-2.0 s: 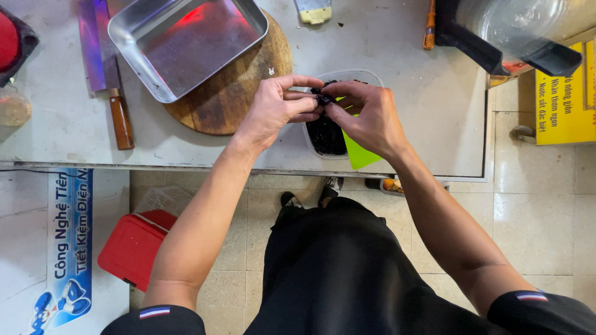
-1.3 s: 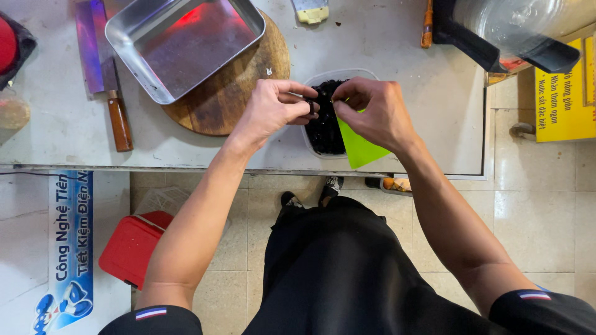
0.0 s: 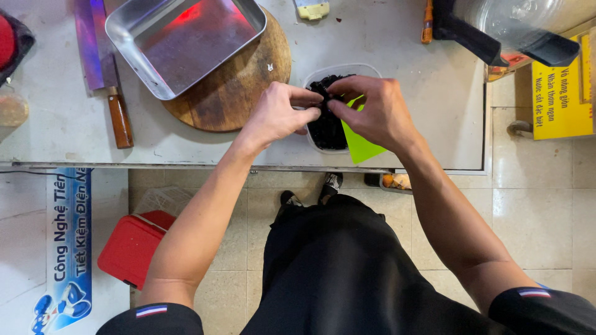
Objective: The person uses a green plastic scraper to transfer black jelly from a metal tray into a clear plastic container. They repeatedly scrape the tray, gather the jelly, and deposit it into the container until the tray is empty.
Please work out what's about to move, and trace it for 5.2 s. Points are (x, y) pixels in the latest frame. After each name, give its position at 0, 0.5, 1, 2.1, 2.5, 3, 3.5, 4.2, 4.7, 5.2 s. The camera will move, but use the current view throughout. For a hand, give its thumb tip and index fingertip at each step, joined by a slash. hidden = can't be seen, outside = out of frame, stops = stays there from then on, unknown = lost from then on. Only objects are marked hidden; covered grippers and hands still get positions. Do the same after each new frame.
green plastic scraper: (364, 138) (364, 138) (363, 83) (99, 53) (87, 96) (253, 74) (273, 51) (124, 112) (129, 245) hidden
left hand: (313, 111)/(318, 96) (295, 107)/(306, 65) (280, 118)/(316, 94) (119, 140)/(95, 120) (77, 146)/(85, 110) (127, 149)/(133, 105) (172, 144)/(191, 126) (104, 235)/(114, 216) outside unknown
right hand: (333, 104)/(331, 90) (366, 92)/(354, 75) (392, 76)/(398, 50) (162, 37)/(159, 9) (187, 79)/(175, 42) (290, 63)/(286, 51) (307, 49)/(300, 38) (132, 75)/(125, 68) outside outside

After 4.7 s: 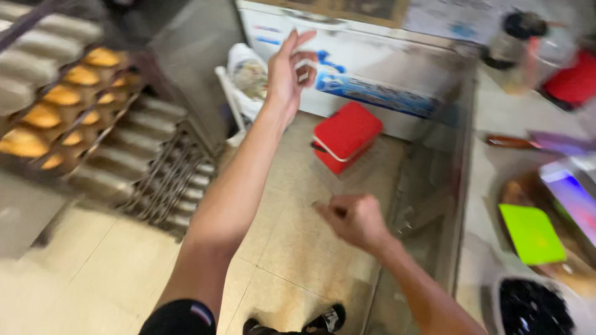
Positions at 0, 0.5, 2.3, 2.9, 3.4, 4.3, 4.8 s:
left hand: (291, 40)/(310, 42) outside outside outside outside outside outside
right hand: (319, 210)/(337, 217) outside outside outside outside outside outside

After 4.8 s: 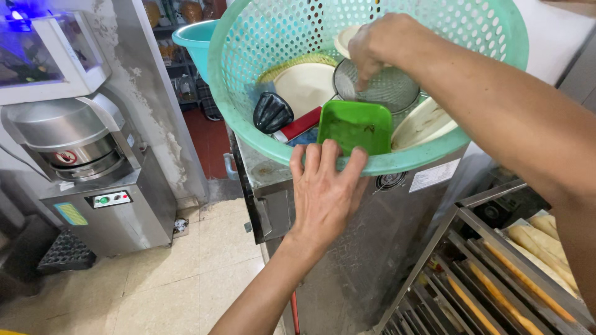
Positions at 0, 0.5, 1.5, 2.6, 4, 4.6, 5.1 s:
mint green perforated basket: (368, 79) (368, 91) (371, 99) (380, 97) (366, 94) hidden hidden
cream plastic lid: (350, 40) (373, 123) (373, 123) (373, 123) hidden hidden hidden
red rectangular utensil: (300, 125) (295, 137) (273, 108) (277, 102) hidden hidden hidden
left hand: (365, 176)/(362, 154) (365, 191)/(371, 176) (372, 190)/(377, 177) (372, 192)/(381, 173) (399, 133)/(416, 95) outside unknown
right hand: (363, 83)/(370, 61) (312, 135)/(302, 123) (299, 126)/(314, 121) (296, 120)/(286, 117) unknown

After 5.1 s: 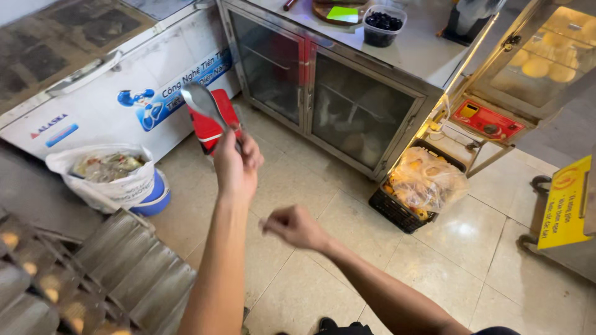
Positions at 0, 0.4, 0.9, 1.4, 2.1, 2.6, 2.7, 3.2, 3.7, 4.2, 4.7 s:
metal spoon: (209, 110) (260, 4) outside outside outside outside outside hidden hidden hidden hidden
left hand: (231, 132)/(240, 132) (279, 13)/(284, 11) outside outside outside outside outside unknown
right hand: (263, 228)/(268, 232) (273, 253)/(283, 248) (269, 158)/(278, 159) (352, 34)/(350, 38) (542, 122)/(540, 124) outside outside unknown

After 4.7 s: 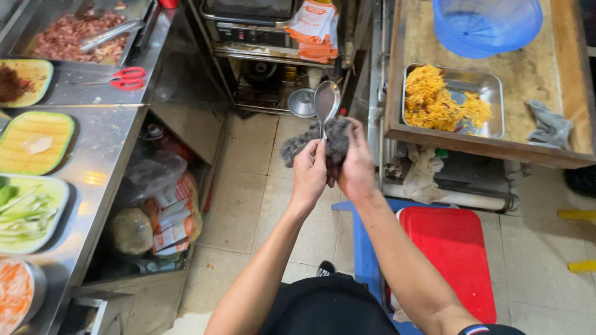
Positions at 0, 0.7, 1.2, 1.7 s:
metal spoon: (325, 110) (268, 158) (280, 157) (283, 199)
dark gray cloth: (321, 142) (260, 143) (293, 134) (270, 175)
left hand: (322, 142)/(332, 148) (275, 173)/(279, 173) (273, 181)/(285, 181) (279, 205)/(290, 207)
right hand: (355, 124)/(341, 117) (272, 134)/(276, 122) (296, 139)/(290, 126) (277, 161)/(276, 152)

